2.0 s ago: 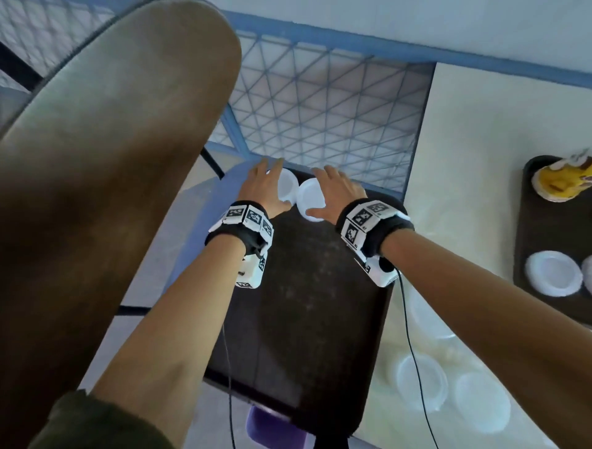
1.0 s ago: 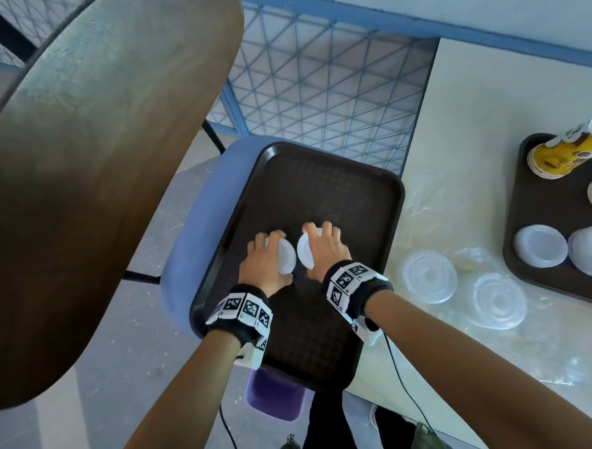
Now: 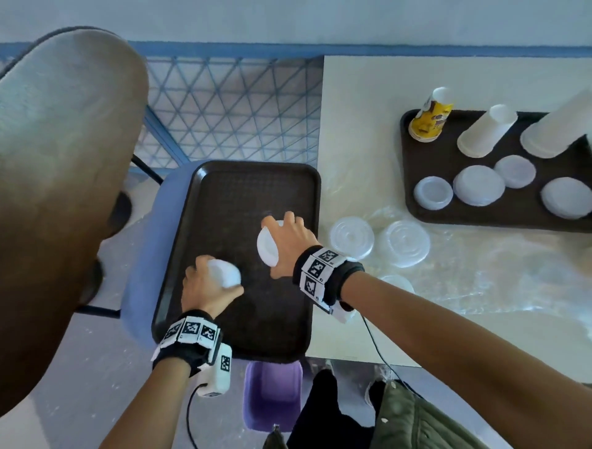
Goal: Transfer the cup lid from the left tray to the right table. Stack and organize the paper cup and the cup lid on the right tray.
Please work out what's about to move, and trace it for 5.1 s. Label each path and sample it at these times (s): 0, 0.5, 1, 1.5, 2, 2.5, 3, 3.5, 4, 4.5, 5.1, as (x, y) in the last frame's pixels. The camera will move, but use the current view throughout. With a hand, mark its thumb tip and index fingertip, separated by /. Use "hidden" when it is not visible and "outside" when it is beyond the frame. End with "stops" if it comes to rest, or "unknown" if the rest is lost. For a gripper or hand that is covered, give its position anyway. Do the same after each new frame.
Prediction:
stack of small white lids: (223, 275) (415, 245) (453, 283) (449, 286) stops
stack of small white lids: (271, 245) (472, 257) (489, 283) (484, 289) (507, 288) stops
yellow and white printed cup stack: hidden outside outside outside outside outside outside outside (508, 172) (447, 55) (431, 104)
left hand: (243, 291)/(215, 260) (424, 271)/(409, 223) (459, 306)/(448, 263) (453, 309)/(446, 263) (514, 298)/(510, 248) outside outside outside (547, 204)/(517, 165) (486, 71)/(453, 48) (464, 111)/(434, 91)
right hand: (275, 274)/(268, 225) (466, 285)/(468, 236) (488, 308)/(483, 262) (481, 312)/(480, 266) (522, 310)/(556, 265) outside outside outside outside outside (535, 19)/(543, 9)

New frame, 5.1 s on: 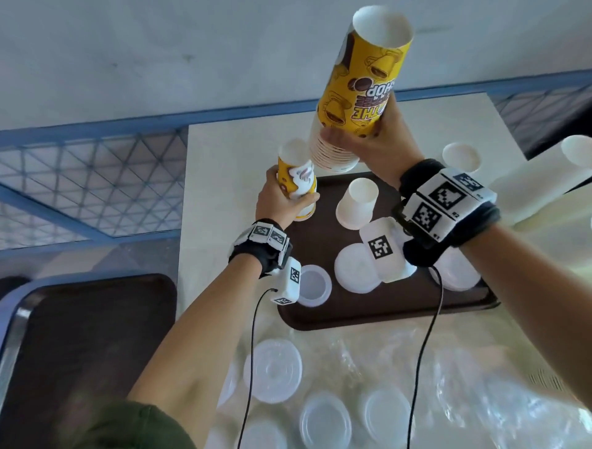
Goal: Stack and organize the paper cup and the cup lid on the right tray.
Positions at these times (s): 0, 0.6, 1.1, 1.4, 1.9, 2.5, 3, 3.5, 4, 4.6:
yellow and white printed cup stack: (296, 176) (298, 193) (302, 198) (300, 192) (300, 192) (300, 192) (300, 192) (300, 192) (300, 192) hidden
yellow printed cup stack: (359, 88) (300, 137) (299, 158) (299, 158) (299, 158) (299, 158) (299, 158) (299, 158) (299, 158) hidden
yellow printed cup stack: outside outside outside outside outside outside outside (361, 41) (296, 92) (285, 117)
medium white cup stack: outside outside outside outside outside (568, 302) (505, 274) (266, 278) (219, 282) (319, 206)
left hand: (317, 194)/(286, 171) (309, 199)/(283, 177) (314, 227)/(305, 217) (470, 307)/(462, 284) outside/(558, 292) (590, 343)/(546, 290) (545, 318)/(485, 259) (307, 309)/(255, 261) (254, 312)/(215, 265) (359, 232)/(313, 193)
right hand: (315, 129)/(346, 97) (280, 165)/(309, 137) (346, 208)/(367, 175) (498, 385)/(515, 398) (554, 388)/outside (556, 397)/(579, 367) outside (326, 108)/(354, 57) (276, 138)/(306, 96) (421, 303)/(423, 280)

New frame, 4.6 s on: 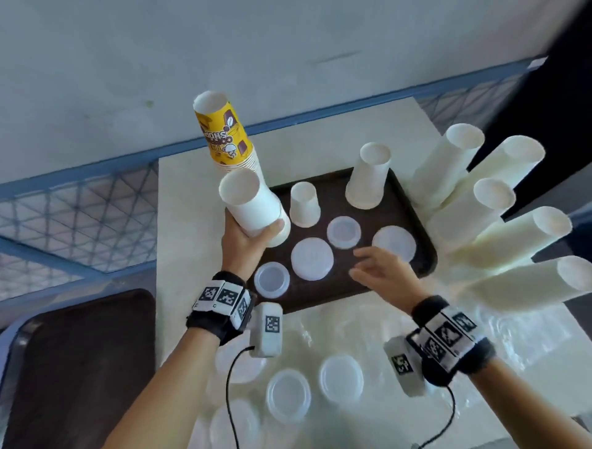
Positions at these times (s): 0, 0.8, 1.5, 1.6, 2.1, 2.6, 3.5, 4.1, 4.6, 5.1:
medium white cup stack: (253, 206) (302, 188) (306, 191) (306, 191) (306, 191) (306, 191) (306, 191) hidden hidden hidden
medium white cup stack: (513, 241) (513, 241) (513, 241) (523, 236) (514, 233) (531, 241) (291, 123) (304, 167) (302, 191) hidden
medium white cup stack: (536, 284) (536, 284) outside outside outside outside (466, 107) (318, 74) (299, 127) (284, 140)
left hand: (284, 222)/(251, 198) (321, 201)/(280, 185) (503, 258)/(492, 242) (516, 266)/(499, 238) (539, 260)/(501, 227) (551, 270)/(531, 230) (318, 139)/(278, 121) (323, 177)/(287, 161) (316, 195)/(281, 181) (399, 215)/(392, 209)
right hand: (350, 275)/(353, 257) (524, 327)/(556, 321) (505, 289)/(540, 272) (504, 290)/(536, 274) (514, 295)/(538, 283) (555, 299)/(570, 287) (404, 139)/(417, 113) (292, 105)/(311, 76) (289, 166)/(317, 124) (451, 247)/(481, 249)

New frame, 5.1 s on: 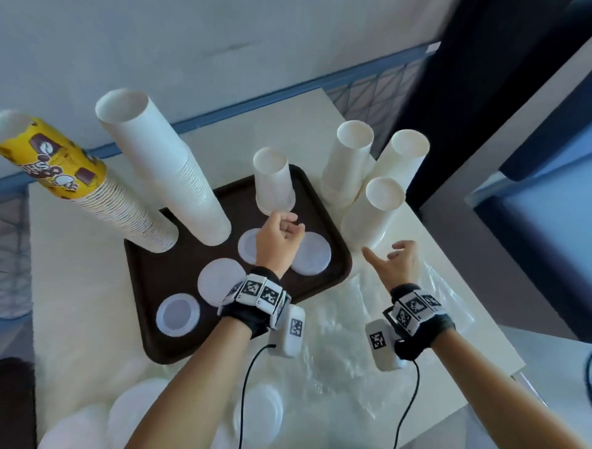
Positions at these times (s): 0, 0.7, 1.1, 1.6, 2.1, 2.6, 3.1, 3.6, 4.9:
large white cup stack: (373, 212) (388, 206) (475, 214) (497, 218) (483, 222) (463, 227) (399, 152) (299, 26) (267, 149)
large white cup stack: (399, 159) (399, 159) (398, 169) (397, 172) (387, 197) (383, 191) (252, 102) (269, 165) (274, 198)
left hand: (301, 225)/(294, 219) (340, 214)/(338, 201) (417, 205)/(376, 175) (417, 192)/(375, 171) (410, 225)/(363, 195) (400, 225)/(359, 189) (294, 143)/(238, 120) (292, 195)/(257, 172) (287, 201)/(251, 179)
right hand: (360, 249)/(388, 246) (357, 232)/(387, 215) (429, 232)/(466, 217) (451, 237)/(486, 221) (437, 242)/(471, 225) (421, 248)/(442, 227) (353, 197)/(369, 161) (262, 83)/(293, 40) (326, 194)/(359, 159)

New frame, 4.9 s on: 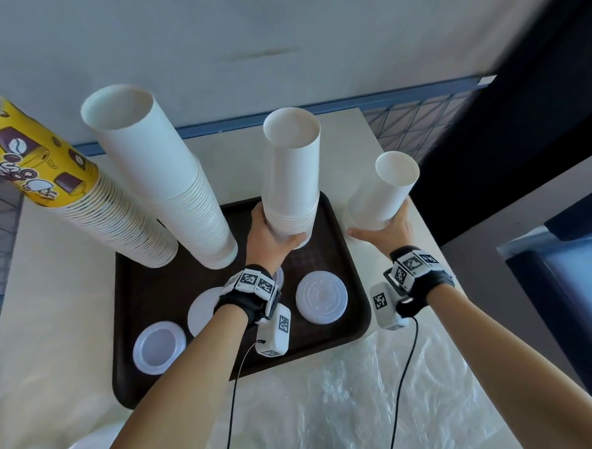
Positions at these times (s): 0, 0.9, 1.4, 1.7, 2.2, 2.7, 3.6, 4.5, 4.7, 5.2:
stack of large white lids: outside outside outside outside outside outside outside (126, 441) (124, 442) (119, 442)
large white cup stack: (291, 171) (294, 169) (292, 204) (291, 208) hidden hidden hidden hidden hidden hidden
large white cup stack: (382, 193) outside (297, 103) (298, 151) stops
left hand: (305, 234)/(267, 201) (309, 232)/(272, 198) (305, 235)/(266, 202) (289, 249)/(256, 213) (253, 323)/(243, 290) outside outside outside/(51, 437) outside/(52, 436) outside/(48, 440)
right hand: (350, 230)/(393, 195) (331, 78)/(358, 8) (273, 183)/(307, 119) (302, 221)/(338, 167) (299, 345)/(302, 292) outside outside/(87, 432) outside/(99, 415) outside/(99, 419) outside/(96, 424)

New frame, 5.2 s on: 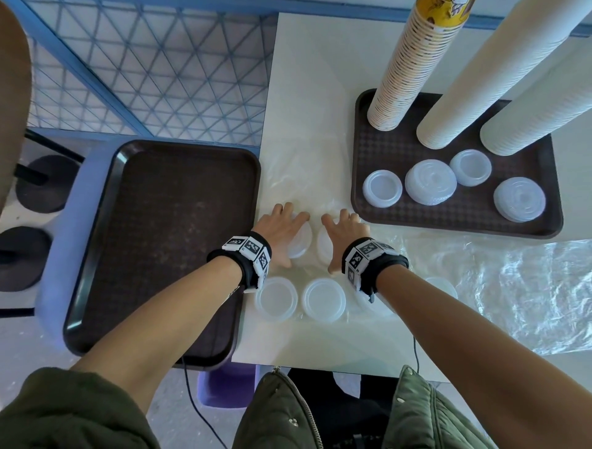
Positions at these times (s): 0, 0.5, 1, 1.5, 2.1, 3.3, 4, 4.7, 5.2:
stack of large white lids: (292, 238) (297, 233) (293, 215) (411, 182) (436, 178) (433, 178) (432, 180) (435, 180) (446, 178)
stack of large white lids: (335, 243) (342, 237) (373, 230) (545, 210) (537, 196) (530, 194) (519, 199) (522, 203) (538, 199)
left hand: (286, 265)/(303, 218) (298, 259)/(300, 214) (306, 244)/(301, 191) (428, 212)/(420, 160) (453, 199)/(442, 152) (448, 202)/(435, 157) (446, 204)/(432, 160) (453, 203)/(433, 157) (464, 200)/(445, 146)
right hand: (333, 270)/(330, 222) (337, 263)/(337, 214) (360, 255)/(364, 204) (531, 234)/(544, 182) (538, 216)/(545, 172) (525, 212)/(538, 170) (508, 221)/(522, 179) (510, 223)/(520, 180) (520, 216)/(545, 160)

